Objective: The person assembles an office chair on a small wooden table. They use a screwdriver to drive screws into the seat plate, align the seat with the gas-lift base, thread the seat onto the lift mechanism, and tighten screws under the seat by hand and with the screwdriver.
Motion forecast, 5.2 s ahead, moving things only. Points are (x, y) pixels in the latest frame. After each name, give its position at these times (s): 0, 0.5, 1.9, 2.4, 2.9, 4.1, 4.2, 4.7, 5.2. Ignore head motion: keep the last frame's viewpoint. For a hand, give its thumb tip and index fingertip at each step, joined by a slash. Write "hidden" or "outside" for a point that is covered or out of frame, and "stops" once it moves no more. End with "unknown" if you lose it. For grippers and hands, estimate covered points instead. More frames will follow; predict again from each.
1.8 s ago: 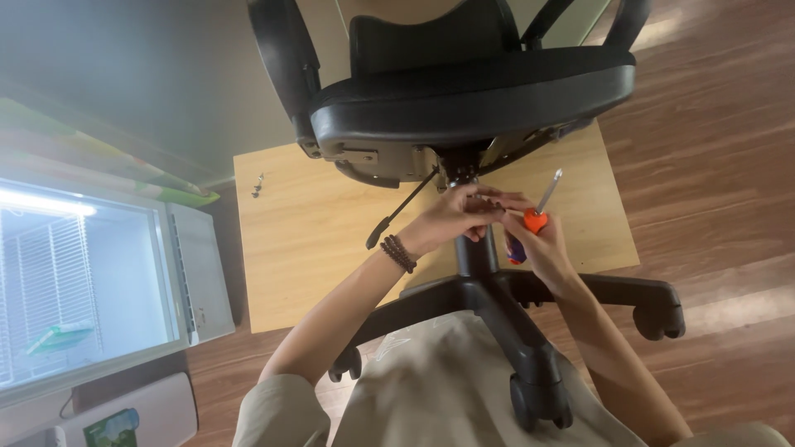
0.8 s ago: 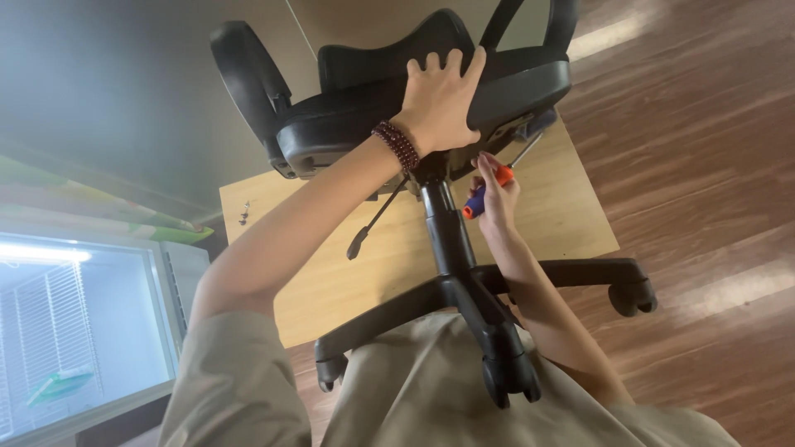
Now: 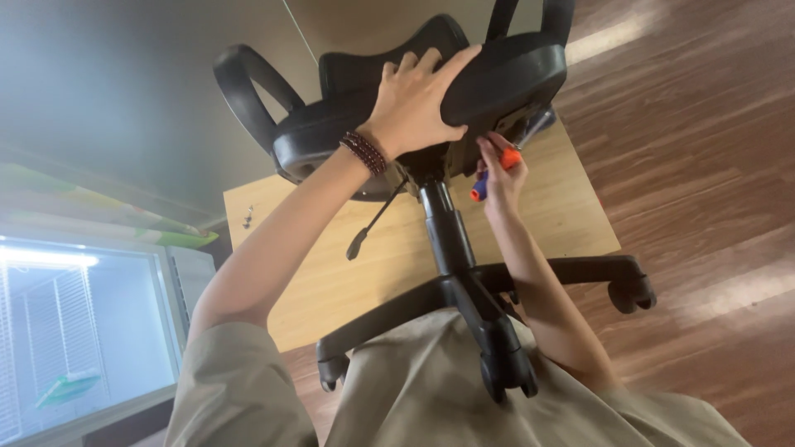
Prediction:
orange and blue screwdriver: (508, 159) (490, 155) (482, 153) (484, 149) (481, 153) (477, 154) (479, 155) (548, 112) (558, 107)
left hand: (459, 131)/(474, 45) (456, 125)/(474, 38) (457, 126)/(473, 27) (459, 124)/(470, 25) (460, 127)/(469, 27) (458, 127)/(463, 31) (458, 128)/(464, 31) (458, 126)/(459, 45) (457, 122)/(458, 42)
right hand: (488, 142)/(492, 135) (461, 142)/(465, 139) (460, 135)/(466, 134) (468, 128)/(458, 141) (464, 133)/(455, 145) (460, 134)/(455, 147) (467, 137)/(462, 146) (524, 95)/(551, 85) (531, 88)/(549, 93)

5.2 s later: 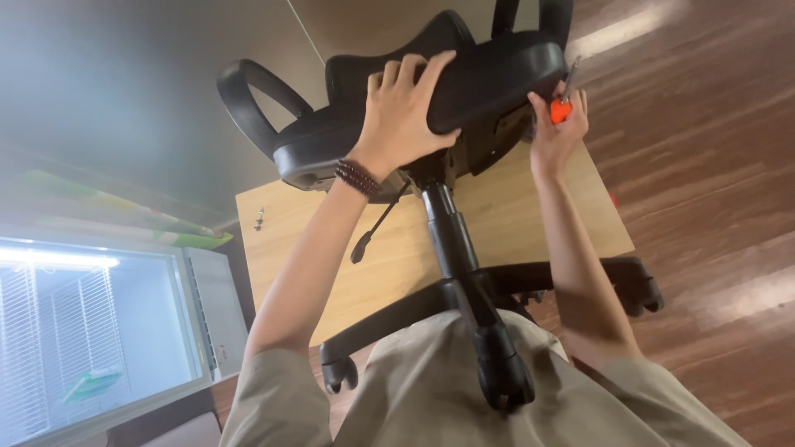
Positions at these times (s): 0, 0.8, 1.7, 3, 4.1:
orange and blue screwdriver: (560, 110) (482, 161) (497, 201) (496, 197) (485, 204)
black office chair: (420, 119) (418, 123) (416, 124) (422, 130) (417, 135)
left hand: (453, 131)/(450, 50) (458, 136)/(458, 40) (461, 136)/(456, 50) (489, 131)/(451, 71) (486, 134)/(452, 73)
right hand: (532, 92)/(551, 97) (461, 144)/(469, 141) (494, 210)/(497, 183) (508, 190)/(487, 194) (496, 200)/(481, 208)

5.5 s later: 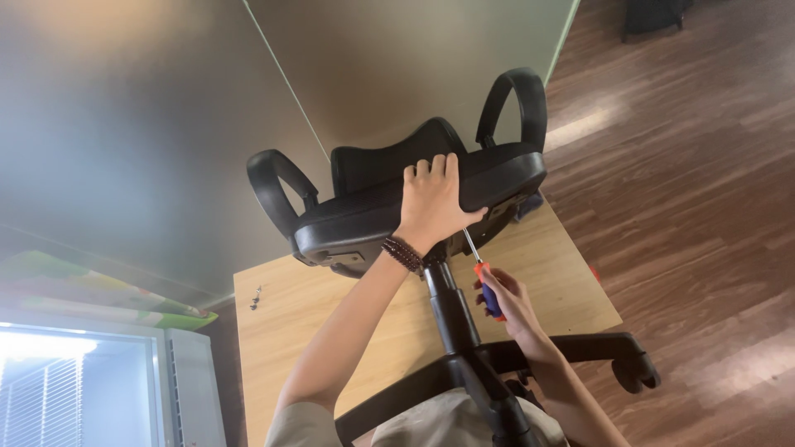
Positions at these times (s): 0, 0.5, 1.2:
left hand: (479, 211)/(447, 161) (483, 215)/(463, 143) (481, 212)/(464, 147)

